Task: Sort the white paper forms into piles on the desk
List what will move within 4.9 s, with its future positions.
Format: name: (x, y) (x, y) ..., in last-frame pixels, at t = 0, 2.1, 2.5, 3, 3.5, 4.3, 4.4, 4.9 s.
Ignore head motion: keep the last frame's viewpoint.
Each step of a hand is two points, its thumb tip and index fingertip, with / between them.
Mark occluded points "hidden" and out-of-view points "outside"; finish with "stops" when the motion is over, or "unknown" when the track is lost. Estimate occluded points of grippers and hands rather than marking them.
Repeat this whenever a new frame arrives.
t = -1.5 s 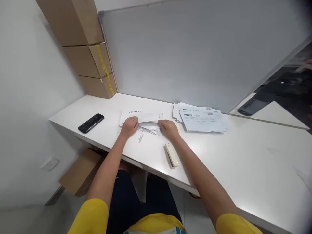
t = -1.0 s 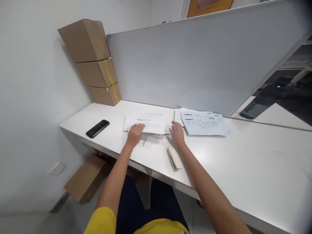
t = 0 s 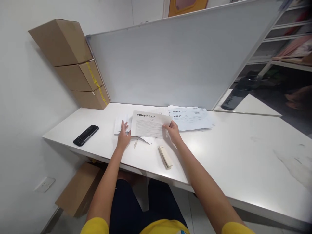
white PONY text form: (150, 125) (148, 126) (153, 129) (153, 133) (153, 135) (173, 115) (173, 114) (159, 121)
pale blue PONY cover sheet: hidden (135, 121) (135, 121) (135, 121) (135, 121) (142, 125) (135, 114) (166, 87)
right hand: (163, 124)/(164, 120) (164, 126)/(164, 127) (168, 127)/(166, 127) (167, 129)/(166, 128) (168, 128)/(166, 127) (179, 122)/(180, 121) (179, 122)/(180, 121) (172, 121)/(174, 121)

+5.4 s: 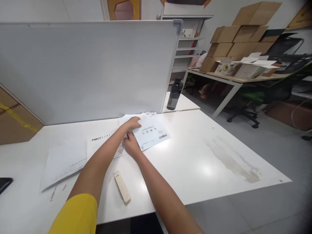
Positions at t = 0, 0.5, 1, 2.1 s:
white PONY text form: (102, 144) (106, 150) (119, 148) (182, 190)
pale blue PONY cover sheet: (149, 132) (148, 128) (144, 145) (144, 145)
left hand: (143, 125)/(142, 119) (155, 140)/(156, 134) (104, 133)/(105, 137) (158, 205)/(152, 190)
right hand: (125, 139)/(121, 135) (123, 139)/(123, 136) (129, 135)/(128, 131) (197, 195)/(202, 183)

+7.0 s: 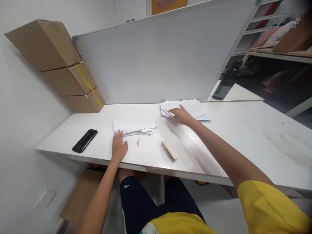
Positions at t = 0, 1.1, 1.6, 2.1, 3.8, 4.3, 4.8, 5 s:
white paper sheet: (135, 125) hidden (183, 112) (183, 112) hidden hidden hidden hidden
white lightly printed sheet: hidden (139, 125) (138, 126) (147, 123) (171, 123) (178, 119) (189, 113) (189, 113)
left hand: (124, 140)/(122, 131) (121, 141)/(119, 133) (123, 136)/(117, 131) (131, 137)/(132, 133) (141, 133)/(140, 127) (140, 133)/(140, 126) (135, 129)/(138, 129) (135, 131)/(138, 132)

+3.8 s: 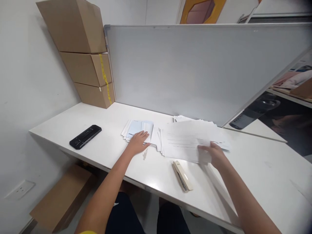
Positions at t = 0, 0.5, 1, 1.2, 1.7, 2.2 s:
white lightly printed sheet: (186, 141) (199, 140) (218, 138) (218, 138) hidden hidden
white paper form: hidden (160, 133) (160, 136) (158, 138) (190, 134) (187, 126)
left hand: (149, 143)/(149, 135) (149, 142)/(149, 135) (145, 137)/(147, 138) (145, 140)/(147, 140) (151, 143)/(151, 143) (141, 136)/(143, 137)

